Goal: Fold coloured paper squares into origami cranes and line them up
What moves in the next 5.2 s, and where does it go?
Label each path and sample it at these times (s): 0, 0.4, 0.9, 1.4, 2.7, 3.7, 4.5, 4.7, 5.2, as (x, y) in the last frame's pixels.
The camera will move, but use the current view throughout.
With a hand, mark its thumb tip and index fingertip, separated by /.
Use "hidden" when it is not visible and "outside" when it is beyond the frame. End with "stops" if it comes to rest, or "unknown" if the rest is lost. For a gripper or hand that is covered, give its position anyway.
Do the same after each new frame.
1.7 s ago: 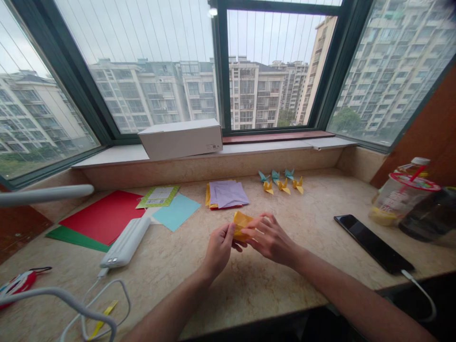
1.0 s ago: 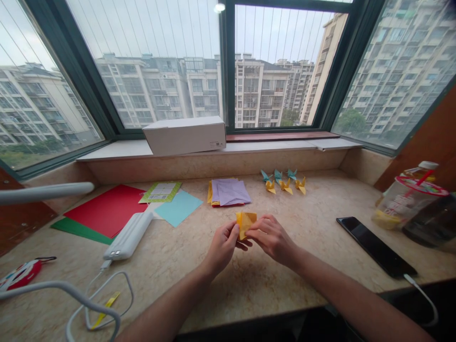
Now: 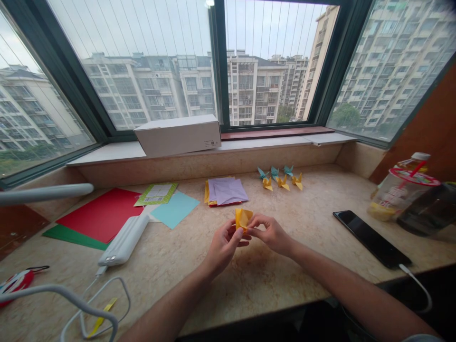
partly folded yellow origami paper: (244, 219) (245, 219) (248, 221) (243, 226) (247, 231) (246, 229) (246, 220) stops
left hand: (245, 228)/(247, 223) (239, 223)/(240, 217) (240, 226)/(241, 214) (246, 234)/(239, 216) (239, 229)/(246, 219) (234, 230)/(243, 224) (240, 227)/(243, 227) stops
right hand: (246, 230)/(249, 233) (258, 216)/(257, 218) (252, 221)/(252, 216) (251, 223)/(251, 223) (252, 224)/(255, 217) (259, 223)/(252, 222) (259, 225)/(257, 221) (260, 221)/(259, 222) (266, 222)/(268, 221)

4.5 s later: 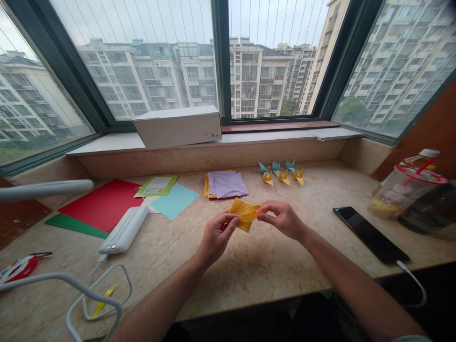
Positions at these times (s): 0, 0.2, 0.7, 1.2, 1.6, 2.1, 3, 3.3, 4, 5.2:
partly folded yellow origami paper: (244, 214) (245, 212) (248, 214) (246, 208) (246, 219) (245, 240) (246, 237) (245, 236) (244, 226) (246, 216)
left hand: (238, 220)/(241, 220) (238, 219)/(240, 217) (238, 219)/(240, 218) (242, 221)/(240, 216) (239, 219)/(233, 203) (241, 218)/(239, 220) (238, 215)/(236, 217) (243, 222)/(236, 213) (233, 212)/(236, 206) (245, 224)/(236, 208)
right hand: (258, 218)/(255, 215) (259, 215)/(257, 216) (265, 216)/(266, 215) (250, 216)/(243, 211) (251, 221)/(244, 216) (248, 238)/(235, 225) (247, 231)/(236, 219) (246, 230)/(239, 211) (248, 221)/(239, 214) (251, 212)/(252, 210)

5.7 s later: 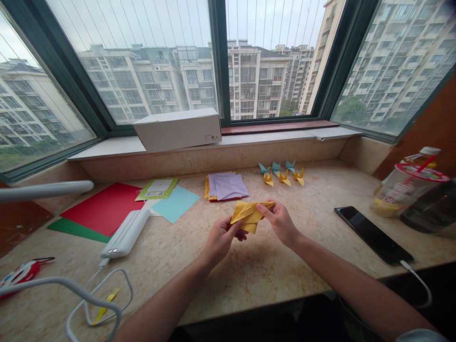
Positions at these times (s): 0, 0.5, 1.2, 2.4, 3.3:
left hand: (243, 221)/(245, 226) (234, 214)/(237, 227) (236, 216)/(237, 211) (244, 223)/(247, 223) (244, 222)/(249, 226)
right hand: (258, 205)/(260, 209) (257, 208)/(259, 208) (254, 221)/(249, 215) (254, 213)/(254, 208) (252, 228)/(246, 230)

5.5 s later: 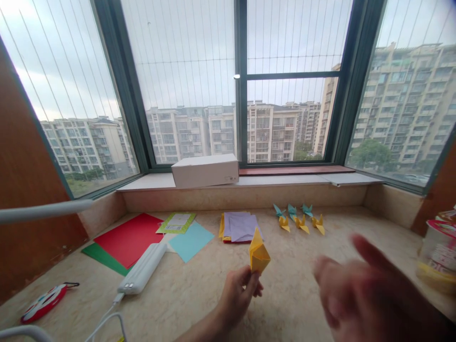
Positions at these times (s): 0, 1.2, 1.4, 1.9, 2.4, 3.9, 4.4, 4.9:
partly folded yellow origami paper: (258, 254) (258, 250) (258, 254) (257, 256) (257, 253) (256, 258) (250, 259) (250, 257)
left hand: (260, 273)/(260, 287) (262, 273)/(262, 280) (257, 269)/(261, 283) (256, 266)/(259, 287) (253, 264)/(255, 275) (256, 267)/(254, 275) (247, 260)/(252, 279) (248, 260)/(261, 267)

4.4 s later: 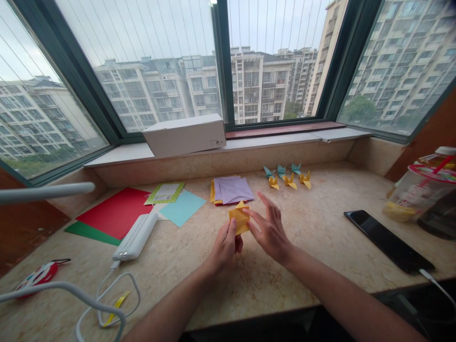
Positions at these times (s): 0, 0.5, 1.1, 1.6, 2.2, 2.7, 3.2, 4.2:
partly folded yellow origami paper: (239, 219) (239, 216) (244, 219) (238, 219) (245, 225) stops
left hand: (237, 219)/(241, 234) (237, 219)/(250, 223) (245, 224)/(245, 215) (243, 226)/(239, 210) (246, 230)/(245, 214) (245, 233)/(248, 214) (248, 229)/(249, 215) (241, 219)/(247, 222)
right hand: (251, 222)/(243, 213) (248, 230)/(235, 228) (253, 213)/(248, 214) (243, 235)/(241, 224) (251, 221)/(250, 217) (250, 226)/(249, 224) (254, 217)/(251, 215) (255, 222)/(247, 211)

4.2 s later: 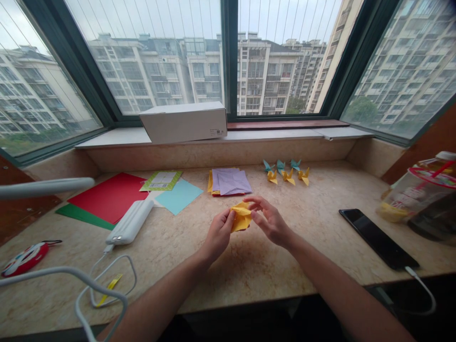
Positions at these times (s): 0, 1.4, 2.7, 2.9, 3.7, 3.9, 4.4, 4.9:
partly folded yellow origami paper: (241, 217) (240, 220) (244, 224) (246, 232) (240, 221) (240, 223) (238, 214) (238, 215)
left hand: (238, 210)/(244, 214) (239, 215)/(243, 217) (243, 217)/(243, 217) (246, 220)/(246, 217) (236, 210)/(240, 215) (237, 211)/(237, 216) (233, 208)/(233, 211) (241, 221)/(239, 210)
right hand: (253, 214)/(245, 202) (253, 224)/(247, 223) (253, 211)/(255, 205) (253, 213)/(254, 209) (241, 223)/(238, 209) (240, 222)/(237, 211) (240, 221)/(240, 208) (241, 223)/(235, 209)

